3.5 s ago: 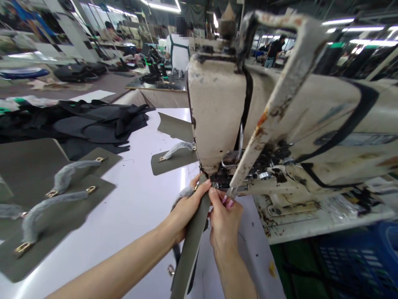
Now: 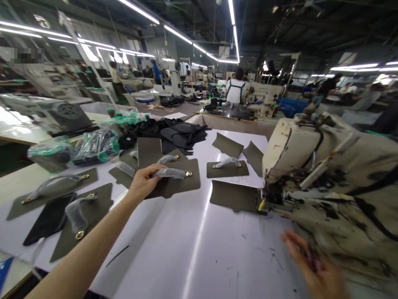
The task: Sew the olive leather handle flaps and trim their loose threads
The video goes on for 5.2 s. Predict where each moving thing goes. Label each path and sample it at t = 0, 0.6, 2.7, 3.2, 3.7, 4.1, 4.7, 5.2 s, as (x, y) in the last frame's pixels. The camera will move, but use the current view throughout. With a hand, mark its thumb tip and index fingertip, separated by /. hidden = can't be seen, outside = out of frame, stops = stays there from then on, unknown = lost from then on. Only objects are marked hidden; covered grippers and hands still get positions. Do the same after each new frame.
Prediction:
pink-handled thread snips: (313, 259) (254, 231) hidden (268, 208) (268, 208) (272, 210) (278, 220) (280, 214)
olive leather flap with wrapped handle: (172, 179) (225, 225) (248, 172) (246, 170) (242, 174) (238, 181) (230, 199) (236, 197)
left hand: (164, 177)/(170, 174) (223, 199)/(218, 182) (248, 173)/(243, 170) (245, 173)/(238, 171) (242, 177)/(236, 172) (238, 188)/(233, 186) (239, 211)/(234, 207) (245, 206)/(240, 208)
right hand: (281, 243)/(278, 233) (236, 230)/(229, 219) unknown

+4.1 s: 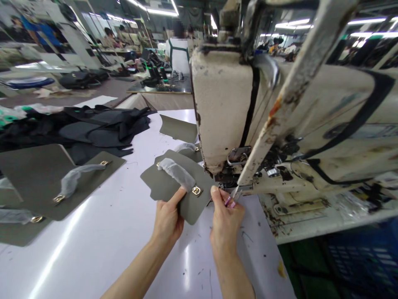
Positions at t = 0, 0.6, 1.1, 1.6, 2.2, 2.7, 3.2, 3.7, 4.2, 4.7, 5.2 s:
pink-handled thread snips: (232, 199) (238, 209) (241, 200) (254, 207) (203, 193) (200, 180) (260, 223) (249, 211) (253, 214) (249, 217) (250, 212)
olive leather flap with wrapped handle: hidden hidden hidden (180, 183) (178, 170) (181, 165) (183, 140) stops
olive leather flap with wrapped handle: (178, 183) (169, 214) (177, 210) (165, 220) (165, 220) (165, 220) (165, 220) (193, 210) stops
left hand: (188, 187)/(184, 184) (194, 215)/(189, 210) (200, 207)/(196, 209) (186, 184)/(189, 174) (161, 170)/(167, 163) (156, 167)/(161, 161) (205, 212)/(206, 217) (220, 216)/(227, 230) (215, 217)/(223, 231) (216, 219)/(220, 235) (216, 220)/(227, 239)
right hand: (215, 188)/(211, 201) (221, 201)/(222, 220) (222, 192)/(220, 205) (231, 199)/(235, 201) (206, 182)/(192, 182) (205, 176)/(196, 176) (235, 213)/(230, 214) (231, 210)/(225, 203) (230, 218)/(226, 205) (223, 219)/(220, 214) (227, 211)/(226, 217)

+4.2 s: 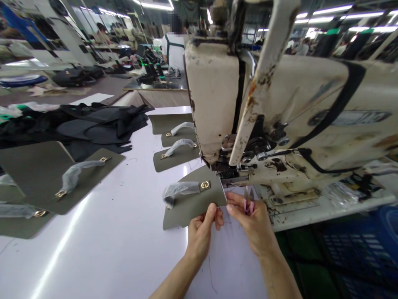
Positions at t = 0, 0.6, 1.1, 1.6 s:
left hand: (213, 206)/(220, 219) (214, 207)/(218, 222) (214, 209)/(224, 226) (205, 195)/(200, 169)
right hand: (226, 205)/(223, 194) (220, 206)/(217, 202) (224, 199)/(223, 206) (224, 199)/(224, 211)

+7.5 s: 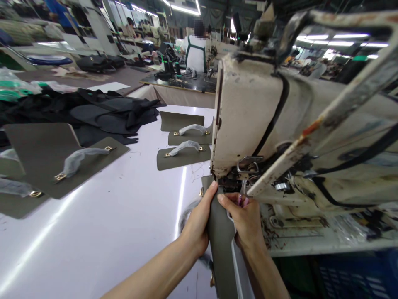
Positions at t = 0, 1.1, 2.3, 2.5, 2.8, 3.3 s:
pink-handled thread snips: (243, 199) (242, 213) (246, 215) (249, 216) (248, 207) (245, 201)
olive leather flap with wrapped handle: (219, 237) (210, 239) (208, 236) (209, 235) (211, 230) (212, 223)
left hand: (218, 188)/(225, 194) (213, 214)/(206, 197) (214, 190)/(218, 196) (214, 190)/(218, 194) (214, 185)/(217, 194) (216, 192)/(220, 194)
right hand: (219, 196)/(219, 199) (220, 211)/(218, 200) (223, 211)/(218, 220) (225, 210)/(222, 222) (224, 203)/(223, 215) (223, 196)/(221, 205)

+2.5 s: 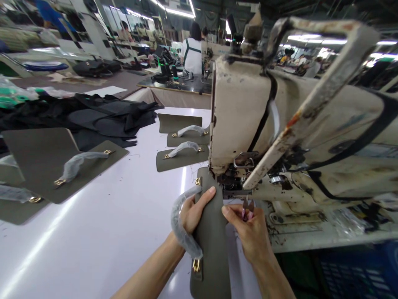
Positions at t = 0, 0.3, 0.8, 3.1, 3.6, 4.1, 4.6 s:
pink-handled thread snips: (248, 212) (247, 204) (244, 198) (235, 193) (235, 197) (229, 199) (235, 200)
olive leather flap with wrapped handle: (209, 233) (211, 228) (212, 221) (194, 193) (193, 193) (195, 198) (204, 200)
right hand: (224, 207)/(222, 219) (223, 201)/(223, 213) (222, 194)/(220, 203) (220, 185)/(215, 195) (221, 186)/(213, 199) (215, 189)/(211, 207) (215, 193)/(212, 199)

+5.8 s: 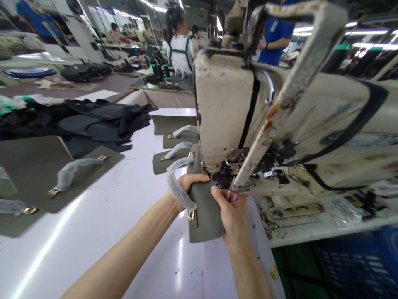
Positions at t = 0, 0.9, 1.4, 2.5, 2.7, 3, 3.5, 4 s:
pink-handled thread snips: (231, 195) (246, 193) (242, 192) (247, 187) (247, 188) (246, 189) (242, 191) (240, 191)
olive leather flap with wrapped handle: (203, 199) (208, 205) (208, 202) (208, 200) (208, 200) (208, 198) (207, 192) (206, 189)
right hand: (213, 187)/(212, 197) (228, 194)/(223, 194) (224, 195)/(221, 193) (227, 188)/(227, 192) (227, 188)/(226, 192) (227, 187)/(226, 192) (225, 189)/(224, 195) (221, 190)/(221, 197)

